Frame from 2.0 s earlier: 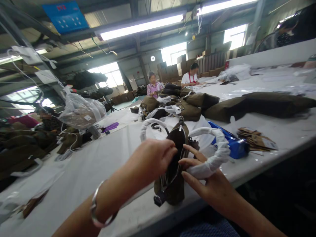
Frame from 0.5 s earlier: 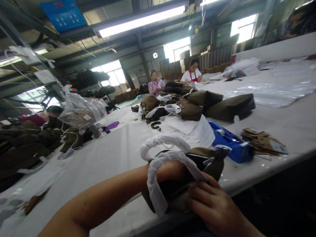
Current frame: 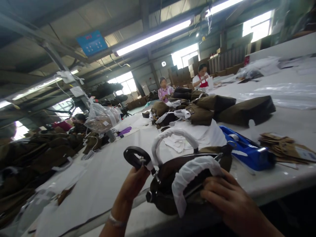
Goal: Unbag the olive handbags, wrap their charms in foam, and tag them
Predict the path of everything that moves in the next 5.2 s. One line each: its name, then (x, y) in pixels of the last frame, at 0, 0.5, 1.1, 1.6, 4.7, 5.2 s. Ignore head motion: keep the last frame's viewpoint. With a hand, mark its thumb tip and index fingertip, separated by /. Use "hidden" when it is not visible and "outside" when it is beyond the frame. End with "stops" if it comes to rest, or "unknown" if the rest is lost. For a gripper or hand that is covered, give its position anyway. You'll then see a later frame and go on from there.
olive handbag with white-wrapped handles: (185, 181) (189, 180) (194, 184) (192, 185) (202, 161) (199, 163)
left hand: (149, 165)/(147, 165) (153, 181)/(156, 178) (182, 192)/(185, 189) (162, 205)/(178, 188) (181, 177)/(185, 184) (158, 154)/(161, 150)
right hand: (208, 192)/(201, 199) (204, 190)/(194, 194) (228, 164)/(221, 171) (186, 158)/(185, 158) (191, 144)/(189, 146) unknown

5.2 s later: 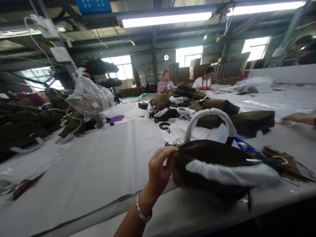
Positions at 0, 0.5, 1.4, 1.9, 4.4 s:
large white tissue paper sheet: (91, 168) (91, 168) (76, 213) hidden (109, 178)
left hand: (173, 154)/(175, 150) (153, 167)/(150, 159) (147, 159)/(145, 158) (137, 205)/(137, 209) (120, 158)/(118, 157)

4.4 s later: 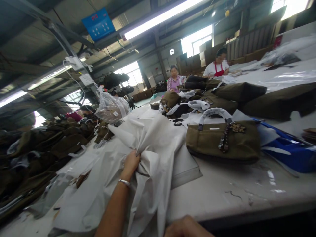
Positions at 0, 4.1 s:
olive handbag with white-wrapped handles: (223, 140) (215, 164)
left hand: (141, 154)/(139, 154) (234, 162)/(239, 153)

